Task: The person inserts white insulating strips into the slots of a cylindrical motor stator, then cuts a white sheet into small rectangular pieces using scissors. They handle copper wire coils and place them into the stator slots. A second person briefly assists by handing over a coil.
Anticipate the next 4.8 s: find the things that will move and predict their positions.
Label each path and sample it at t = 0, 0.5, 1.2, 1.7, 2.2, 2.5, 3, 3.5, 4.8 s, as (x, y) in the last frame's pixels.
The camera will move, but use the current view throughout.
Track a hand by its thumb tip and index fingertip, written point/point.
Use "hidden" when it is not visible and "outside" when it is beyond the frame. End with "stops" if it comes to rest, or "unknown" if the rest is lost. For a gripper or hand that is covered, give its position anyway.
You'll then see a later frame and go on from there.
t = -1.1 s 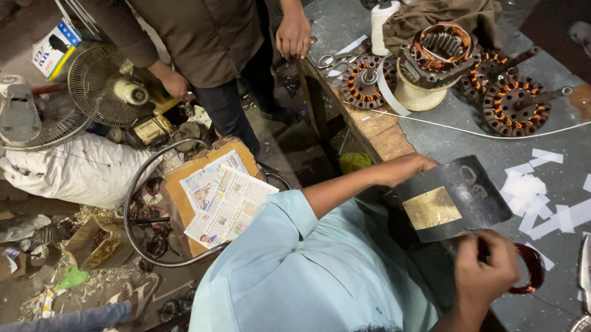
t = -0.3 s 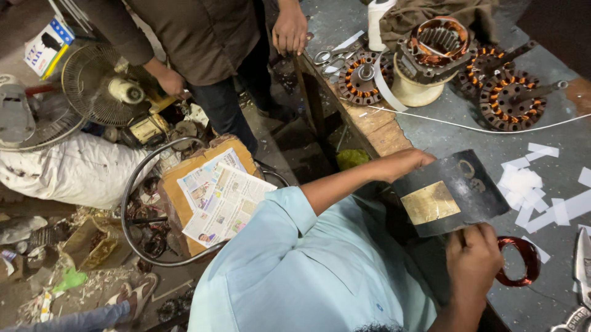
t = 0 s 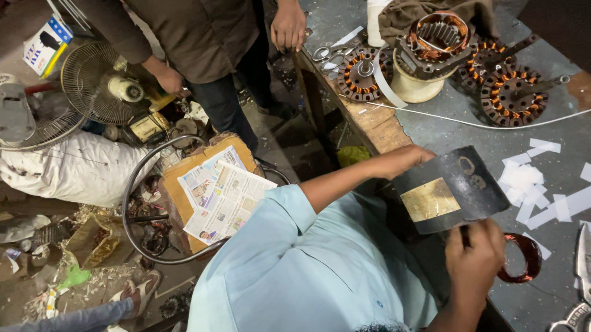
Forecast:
black cylindrical motor stator with brass plate: (451, 190) (451, 190) (450, 189) (451, 190) (453, 189) (451, 190) (451, 191) (451, 193) (417, 187)
left hand: (430, 168)/(439, 173) (428, 173)/(436, 175) (425, 172)/(428, 170) (427, 175)/(439, 173) (414, 165)/(430, 163) (417, 171)/(430, 170) (424, 166)/(444, 162) (427, 175)/(449, 162) (392, 178)/(399, 169)
right hand: (461, 227)/(467, 224) (452, 225)/(457, 227) (437, 232)/(450, 227) (429, 301)/(430, 296) (445, 204)/(461, 207) (443, 203)/(461, 202) (448, 208)/(458, 214) (445, 208)/(463, 211) (443, 219)/(454, 219)

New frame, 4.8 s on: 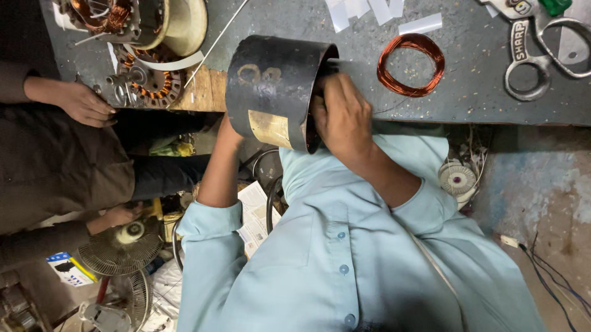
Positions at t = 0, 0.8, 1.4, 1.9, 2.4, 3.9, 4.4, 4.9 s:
black cylindrical motor stator with brass plate: (280, 93) (273, 94) (271, 92) (299, 69) (302, 65) (296, 65) (297, 66) (302, 60)
left hand: (267, 104)/(263, 90) (258, 102)/(252, 80) (258, 108)/(249, 85) (274, 81)/(267, 51) (276, 74)/(275, 56) (271, 85)/(273, 66) (269, 78)/(269, 56) (280, 74)/(280, 53)
right hand: (318, 97)/(322, 88) (315, 97)/(322, 87) (312, 95)/(319, 83) (316, 60)/(321, 26) (300, 86)/(307, 56) (295, 86)/(298, 51) (295, 82)/(297, 57) (304, 74)/(301, 54)

